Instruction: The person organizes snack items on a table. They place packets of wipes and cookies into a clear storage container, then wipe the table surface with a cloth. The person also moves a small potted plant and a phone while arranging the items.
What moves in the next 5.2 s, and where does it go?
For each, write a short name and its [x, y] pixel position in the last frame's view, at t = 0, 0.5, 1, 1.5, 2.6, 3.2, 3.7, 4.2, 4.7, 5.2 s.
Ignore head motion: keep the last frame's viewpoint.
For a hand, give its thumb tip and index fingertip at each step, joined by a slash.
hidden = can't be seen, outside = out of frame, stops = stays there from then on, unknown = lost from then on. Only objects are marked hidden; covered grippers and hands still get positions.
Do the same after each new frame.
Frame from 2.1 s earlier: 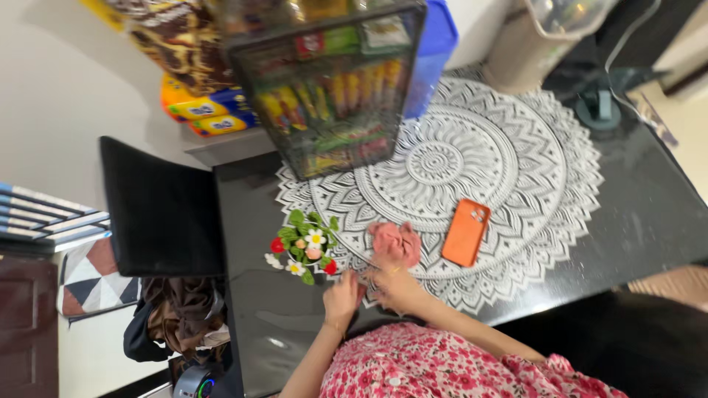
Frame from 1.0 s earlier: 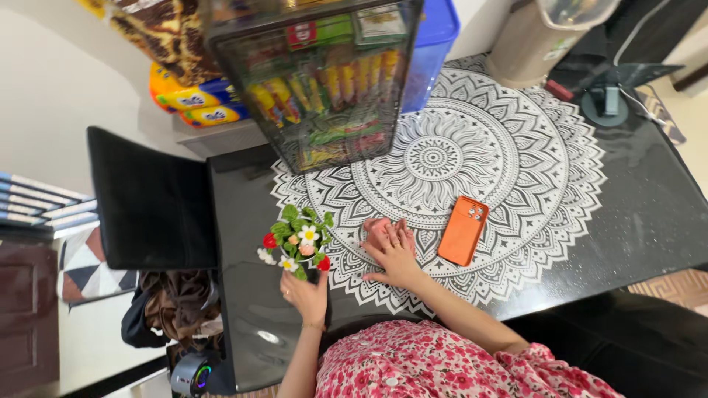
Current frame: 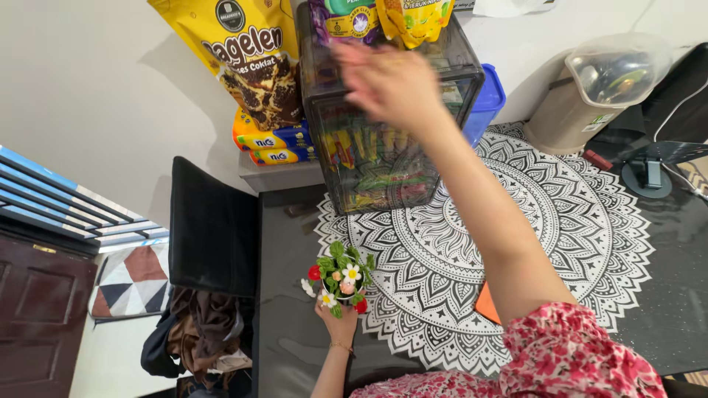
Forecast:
pink cloth: [356, 66] [486, 93] [450, 170] [357, 192] [384, 230] [294, 203] [297, 302] [438, 272] [345, 227] [310, 230]
white pot of crochet flowers: [341, 281] [348, 279] [347, 274] [349, 272] [352, 279] [352, 279] [352, 279] [350, 283] [314, 314] [326, 344]
black leather chair: [214, 232] [214, 232] [214, 232] [214, 232] [219, 220] [226, 215] stops
left hand: [362, 294]/[338, 283] [354, 294]/[341, 281] [361, 288]/[342, 275] [368, 290]/[345, 276] [215, 268]/[212, 260] [272, 313]/[243, 300] [269, 342]/[253, 328] [375, 308]/[346, 279] [343, 329]/[328, 311] [352, 355]/[325, 335]
right hand: [352, 99]/[359, 71] [489, 104]/[485, 85] [417, 180]/[431, 162] [360, 202]/[347, 195] [385, 234]/[377, 226] [276, 229]/[281, 205] [296, 350]/[287, 328] [436, 296]/[434, 281] [335, 249]/[329, 234] [315, 260]/[306, 244]

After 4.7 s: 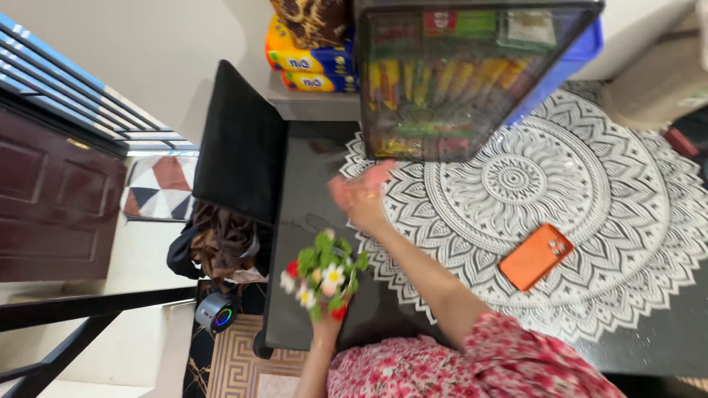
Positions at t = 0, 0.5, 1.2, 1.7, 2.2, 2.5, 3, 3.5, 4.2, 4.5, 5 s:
pink cloth: [361, 185] [324, 186] [480, 190] [479, 188] [479, 190] [478, 189] [477, 187] [470, 219] stops
white pot of crochet flowers: [322, 276] [332, 305] outside outside outside outside outside outside stops
orange phone: [535, 256] [535, 256] [535, 256] [535, 256] [535, 256] [535, 256] [535, 256] [535, 256] [608, 71] [648, 72] [681, 200]
left hand: [349, 290]/[336, 272] [356, 315]/[332, 294] [503, 30]/outside outside outside outside outside [467, 206]/[452, 174] [445, 253]/[451, 239] [449, 253]/[455, 240] [444, 247]/[447, 232]
right hand: [348, 206]/[343, 190] [327, 217]/[318, 199] [460, 207]/[463, 186] [457, 204]/[460, 183] [458, 203]/[461, 182] [458, 201]/[461, 179] [459, 199]/[462, 177] [480, 246]/[498, 231] [661, 84]/[625, 60] [672, 92]/[668, 69] [630, 169]/[666, 184]

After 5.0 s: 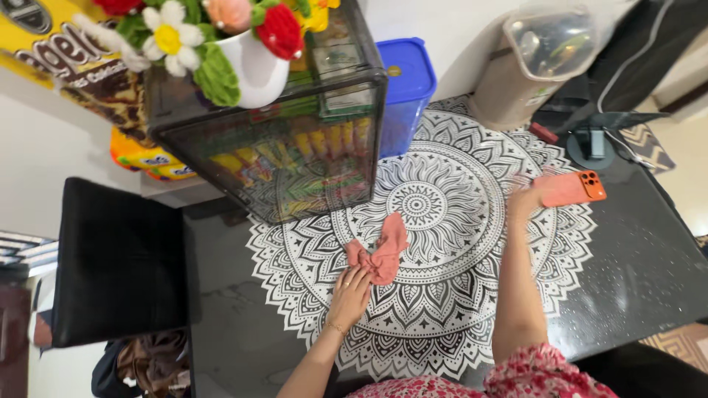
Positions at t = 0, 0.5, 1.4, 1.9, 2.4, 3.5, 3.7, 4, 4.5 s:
pink cloth: [379, 253] [424, 196] [499, 192] [564, 292] [523, 304] outside [268, 300] [143, 349] [213, 338]
left hand: [369, 287]/[368, 271] [352, 282]/[346, 265] [354, 277]/[350, 263] [354, 274]/[353, 263] [351, 317]/[345, 297] outside/[206, 391] outside/[202, 391] outside/[206, 388] [238, 386]/[219, 365]
right hand: [517, 173]/[549, 180] [418, 189]/[422, 181] [486, 195]/[491, 184] [555, 280]/[582, 284] [506, 297]/[508, 290] outside/[263, 390] [305, 275]/[305, 267] [209, 327]/[205, 311] [284, 318]/[280, 300]

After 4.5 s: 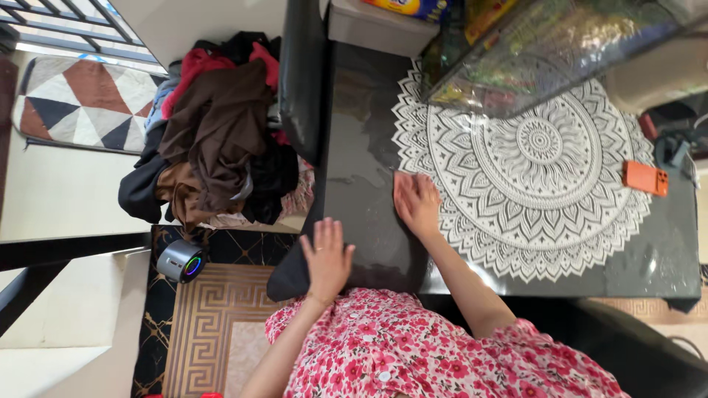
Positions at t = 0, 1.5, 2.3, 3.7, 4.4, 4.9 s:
pink cloth: [409, 192] [422, 163] [422, 183] [422, 183] [422, 183] [471, 152]
clear snack storage container: [542, 53] [542, 53] [582, 25] [590, 24] [558, 39] [558, 39]
flat grey box: [378, 31] [378, 31] [389, 24] [382, 24] [394, 31] [394, 31]
left hand: [350, 247]/[335, 223] [358, 92]/[340, 69] [345, 0]/outside [334, 3]/outside [382, 134]/[363, 110] [357, 241]/[349, 219]
right hand: [396, 204]/[399, 187] [404, 174]/[410, 155] [559, 105]/[577, 100] [600, 103]/[595, 100] [469, 151]/[488, 140] [482, 163]/[482, 155]

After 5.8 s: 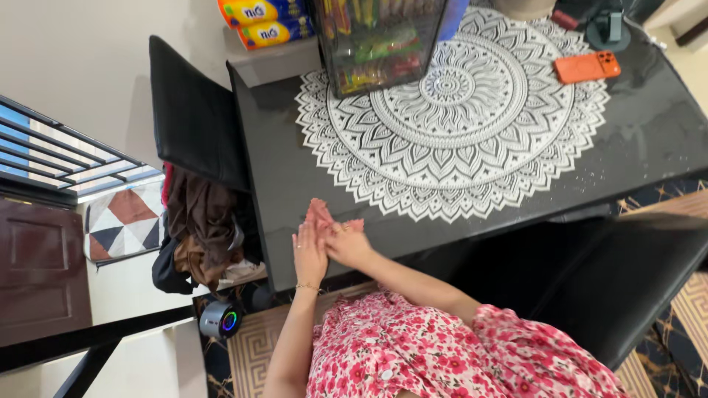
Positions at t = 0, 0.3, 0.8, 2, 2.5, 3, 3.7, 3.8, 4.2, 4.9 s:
pink cloth: [330, 223] [443, 199] [347, 231] [319, 204] [389, 191] [392, 179] [456, 84] [454, 104] [474, 78] [430, 77]
white pot of crochet flowers: outside outside outside outside outside outside outside outside outside [389, 51]
left hand: [323, 239]/[313, 223] [326, 250]/[319, 234] [323, 236]/[305, 222] [314, 223]/[289, 212] [380, 204]/[372, 191] [385, 169]/[387, 162] outside outside outside [380, 76]/[348, 43]
right hand: [327, 246]/[326, 235] [448, 209]/[458, 212] [347, 255]/[346, 239] [330, 228]/[316, 217] [398, 190]/[388, 176] [393, 193]/[395, 160] [463, 93]/[488, 81] [455, 107]/[484, 96] [433, 99]/[476, 81] [447, 77]/[442, 46]

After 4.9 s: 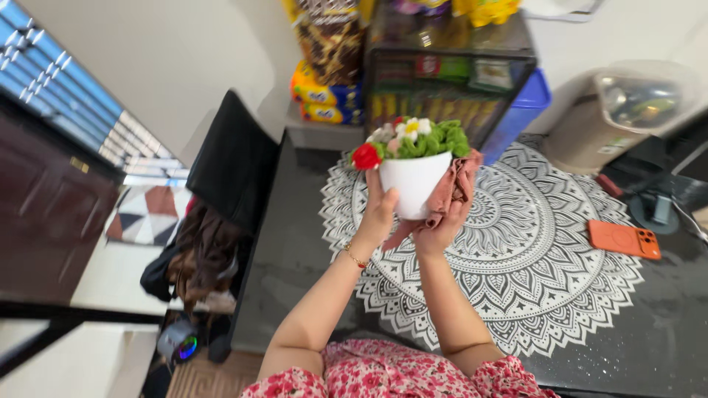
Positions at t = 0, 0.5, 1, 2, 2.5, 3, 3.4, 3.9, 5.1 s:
pink cloth: [445, 199] [404, 271] [411, 245] [423, 232] [445, 232] [464, 217] [413, 246] [482, 188] hidden
white pot of crochet flowers: [414, 168] [375, 214] [342, 221] [386, 193] [398, 198] [411, 205] [403, 165] [397, 24] outside
clear snack storage container: [445, 88] [445, 88] [445, 88] [445, 88] [445, 88] [445, 88] [445, 88] [445, 88] [431, 105]
left hand: [395, 189]/[381, 153] [365, 257]/[345, 207] [374, 262]/[313, 220] [380, 230]/[360, 199] [389, 233]/[389, 202] [411, 245]/[401, 238] [403, 206]/[406, 190] [425, 27]/[378, 7] [476, 25]/outside
right hand: [457, 207]/[460, 179] [393, 245]/[403, 220] [382, 239]/[391, 206] [426, 235]/[444, 207] [435, 217]/[452, 189] [423, 234]/[432, 211] [436, 224]/[414, 212] [492, 196]/[491, 170] [527, 76]/[513, 69]

